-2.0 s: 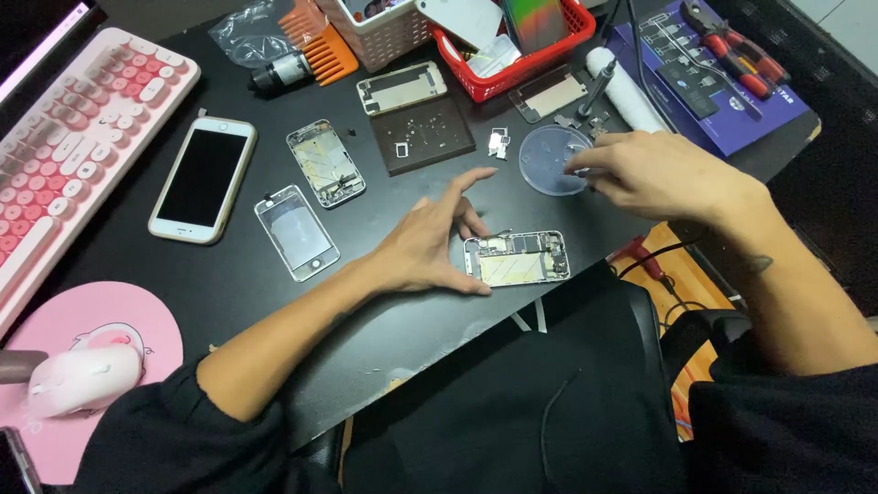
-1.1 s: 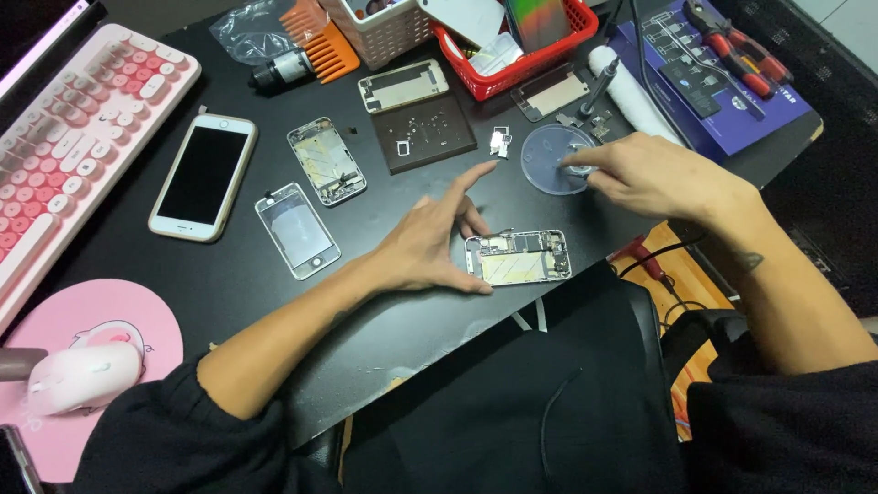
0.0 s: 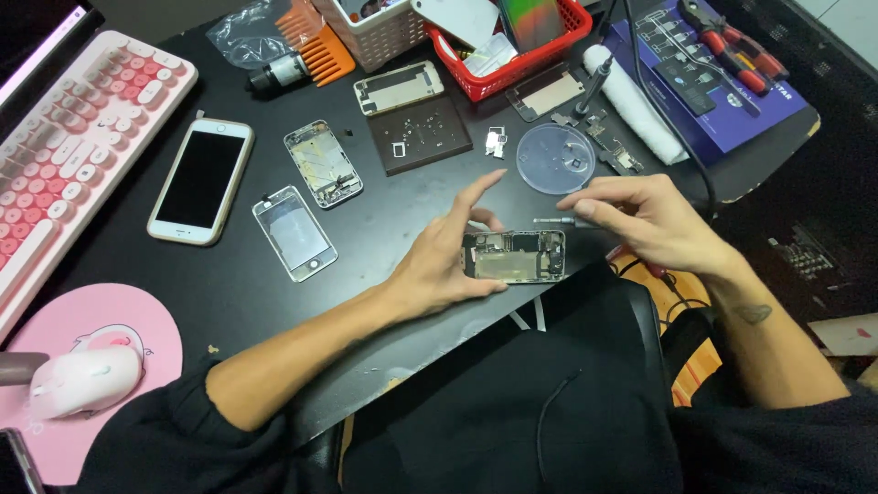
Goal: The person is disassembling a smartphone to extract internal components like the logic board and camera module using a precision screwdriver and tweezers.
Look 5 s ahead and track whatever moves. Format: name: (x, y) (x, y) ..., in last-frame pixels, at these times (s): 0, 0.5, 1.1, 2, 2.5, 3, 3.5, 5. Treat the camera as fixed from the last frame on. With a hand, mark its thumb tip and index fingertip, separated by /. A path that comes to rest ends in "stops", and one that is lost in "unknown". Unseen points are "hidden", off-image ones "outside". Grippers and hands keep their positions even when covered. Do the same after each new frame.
gray precision screwdriver: (583, 221) (576, 208) (575, 210) (575, 211) (574, 211) (572, 217) (572, 222) (600, 245)
left hand: (511, 288)/(499, 178) (498, 289)/(496, 164) (500, 291)/(495, 164) (501, 290)/(495, 161) (500, 290)/(495, 163) (502, 291)/(497, 167) (503, 293)/(499, 168) (535, 284)/(514, 223)
right hand: (577, 208)/(558, 210) (562, 203)/(553, 218) (561, 205)/(551, 221) (560, 204)/(550, 220) (561, 207)/(549, 221) (557, 213)/(546, 225) (567, 200)/(544, 221) (581, 257)/(568, 245)

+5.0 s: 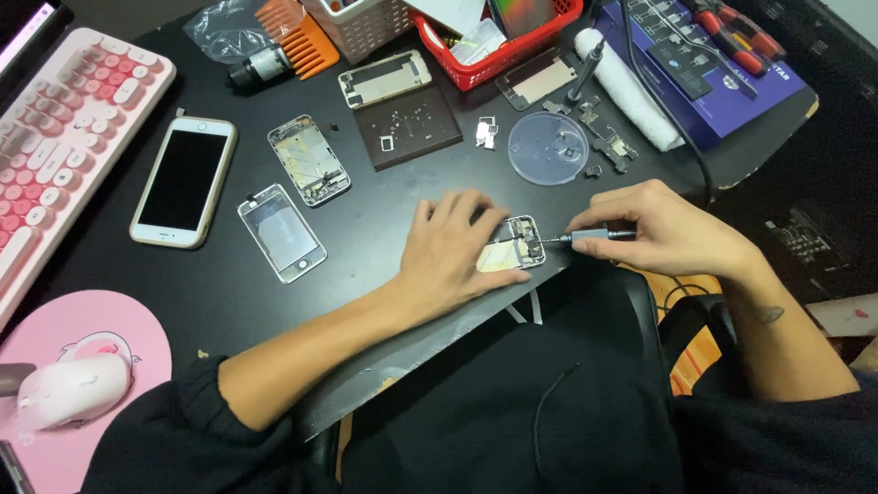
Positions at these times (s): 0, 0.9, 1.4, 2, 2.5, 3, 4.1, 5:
gray precision screwdriver: (594, 236) (591, 248) (587, 245) (586, 255) (586, 251) (581, 253) (578, 252) (574, 246)
right hand: (575, 250)/(562, 237) (573, 262)/(560, 254) (567, 257)/(552, 253) (570, 271)/(552, 267) (570, 267)/(553, 261) (566, 258)/(549, 263) (561, 256)/(544, 254) (556, 249)/(540, 245)

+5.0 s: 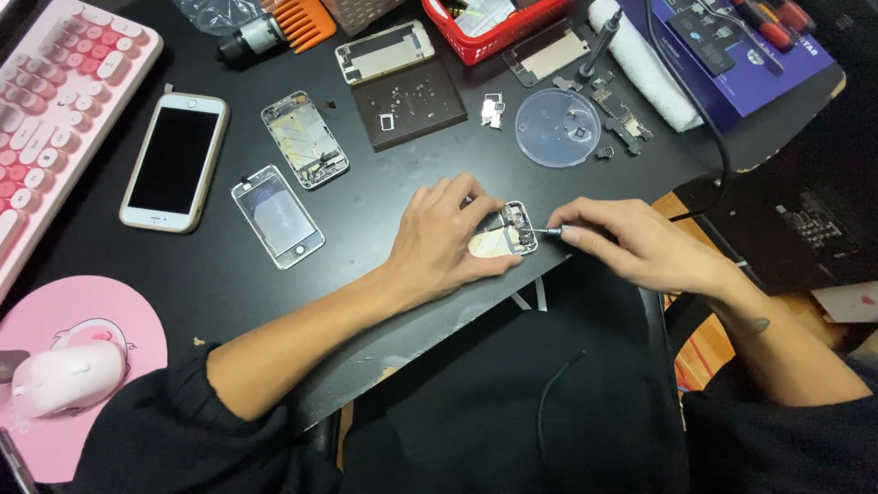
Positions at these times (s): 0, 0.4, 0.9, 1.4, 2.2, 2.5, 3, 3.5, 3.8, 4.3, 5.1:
gray precision screwdriver: (583, 233) (573, 245) (571, 246) (573, 252) (582, 241) (591, 215) (589, 220) (588, 221) (588, 222) (586, 220) (561, 228)
left hand: (520, 260)/(501, 206) (521, 264)/(510, 199) (519, 263)/(505, 203) (521, 264)/(504, 204) (519, 260)/(518, 222) (518, 260)/(520, 236) (518, 253)/(507, 242) (518, 253)/(508, 242) (518, 252)/(505, 242) (517, 252)/(509, 238) (521, 255)/(486, 243)
right hand: (565, 236)/(547, 231) (550, 257)/(528, 238) (559, 268)/(524, 231) (575, 268)/(532, 225) (570, 258)/(535, 234) (567, 239)/(558, 218) (561, 240)/(553, 227) (560, 242)/(553, 232) (560, 243)/(553, 235) (559, 242)/(542, 221) (551, 245)/(511, 209)

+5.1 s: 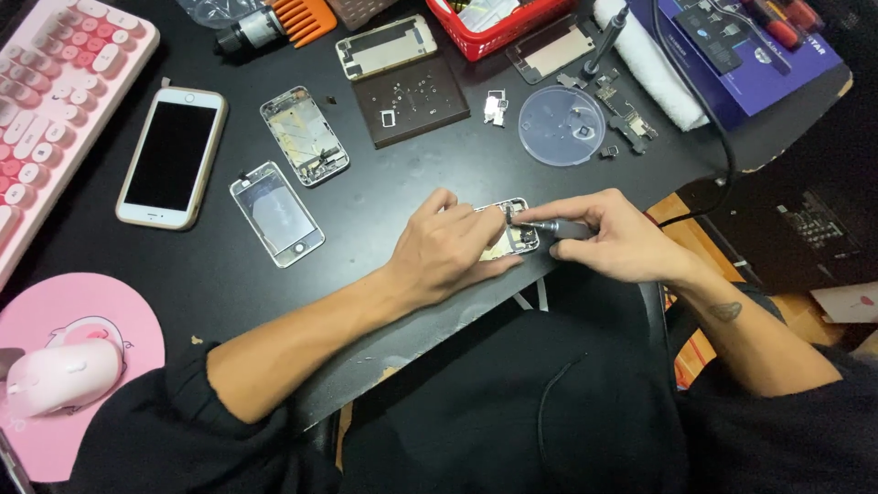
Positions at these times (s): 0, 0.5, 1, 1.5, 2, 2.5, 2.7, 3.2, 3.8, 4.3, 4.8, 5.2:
opened smartphone chassis with exposed internals: (488, 232) (489, 232) (489, 234) (495, 237) (507, 250) (506, 240) (498, 233) (503, 230) (501, 230) (501, 232) (500, 234) (493, 219)
gray precision screwdriver: (564, 228) (561, 231) (563, 229) (564, 221) (563, 224) (554, 224) (559, 212) (565, 169) (516, 141) (513, 131) stops
left hand: (523, 255)/(488, 243) (523, 256)/(489, 244) (527, 283)/(493, 235) (457, 285)/(459, 196) (472, 283)/(475, 198) (486, 284)/(478, 198) (484, 290)/(477, 203) (522, 325)/(490, 248) (504, 323)/(480, 219) (502, 316)/(477, 216) (499, 304)/(470, 217) (512, 288)/(471, 220)
right hand: (553, 245)/(513, 208) (556, 250)/(518, 218) (551, 249)/(509, 214) (550, 223)/(536, 228) (549, 216)/(540, 237) (539, 227)/(526, 216) (546, 215)/(538, 193) (564, 180)/(562, 147) (504, 146)/(509, 118) (498, 142)/(508, 103) (536, 192)/(543, 186) (510, 264)/(500, 253)

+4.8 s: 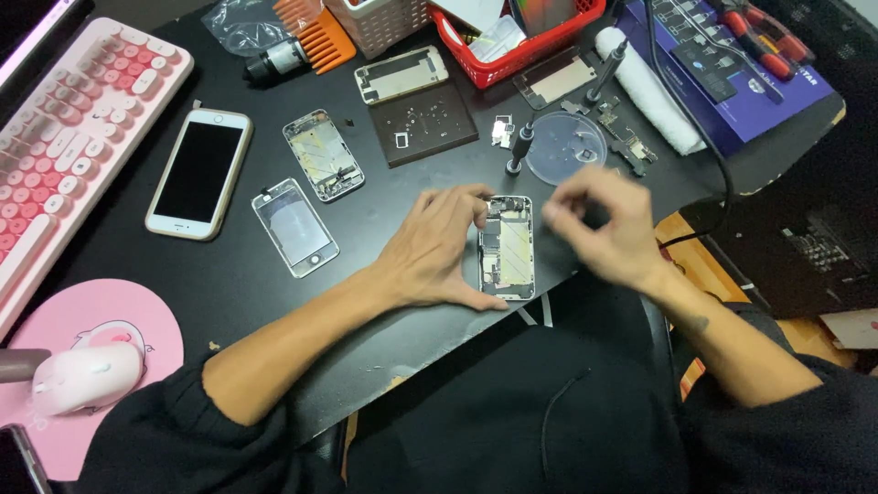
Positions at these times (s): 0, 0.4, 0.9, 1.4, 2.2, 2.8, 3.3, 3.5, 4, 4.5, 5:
opened smartphone chassis with exposed internals: (506, 247) (500, 233) stops
left hand: (505, 314)/(478, 230) (517, 299)/(479, 233) (522, 292)/(486, 238) (526, 289)/(490, 237) (519, 280)/(486, 239) (520, 284)/(479, 238) (522, 282)/(477, 239) (522, 284)/(479, 239) (519, 301)/(477, 230) (517, 288)/(476, 234) (512, 289)/(474, 236)
right hand: (541, 208)/(548, 202) (516, 275)/(506, 265) (517, 277)/(505, 267) (520, 271)/(510, 268) (503, 276)/(506, 263) (502, 274)/(505, 264) (504, 275)/(503, 266) (504, 277)/(515, 267) (507, 271)/(503, 256) (510, 270)/(505, 257) (513, 270)/(505, 268)

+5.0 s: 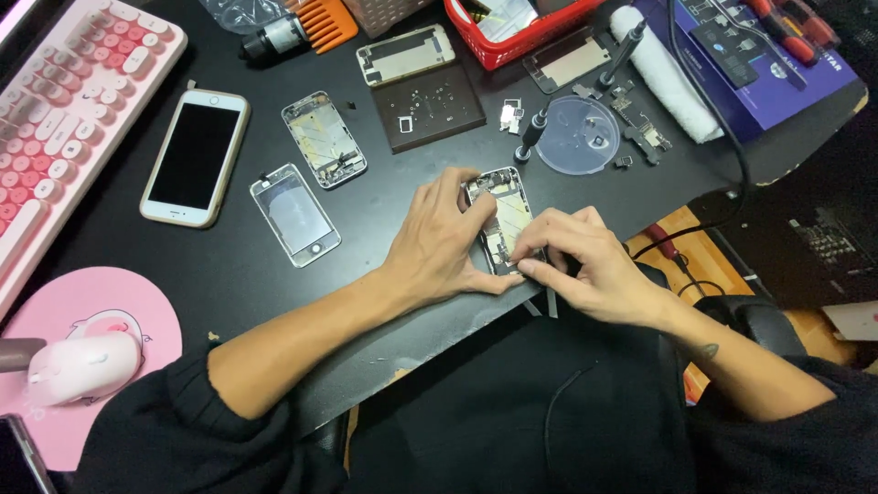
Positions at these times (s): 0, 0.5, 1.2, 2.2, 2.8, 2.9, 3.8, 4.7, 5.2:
opened smartphone chassis with exposed internals: (502, 222) (502, 225) (514, 233) (494, 246) (496, 244) (497, 245) (499, 243) (508, 266) (511, 257)
left hand: (518, 282)/(480, 227) (521, 286)/(481, 226) (508, 297)/(508, 193) (444, 281)/(503, 168) (478, 280)/(504, 164) (478, 282)/(506, 166) (480, 279)/(507, 173) (505, 278)/(519, 257) (489, 261)/(519, 249)
right hand: (520, 263)/(512, 261) (532, 264)/(514, 253) (537, 249)/(522, 230) (499, 230)/(499, 208) (503, 234)/(514, 227) (502, 236)/(515, 230) (480, 249)/(507, 218) (508, 279)/(509, 250) (770, 35)/(786, 17)

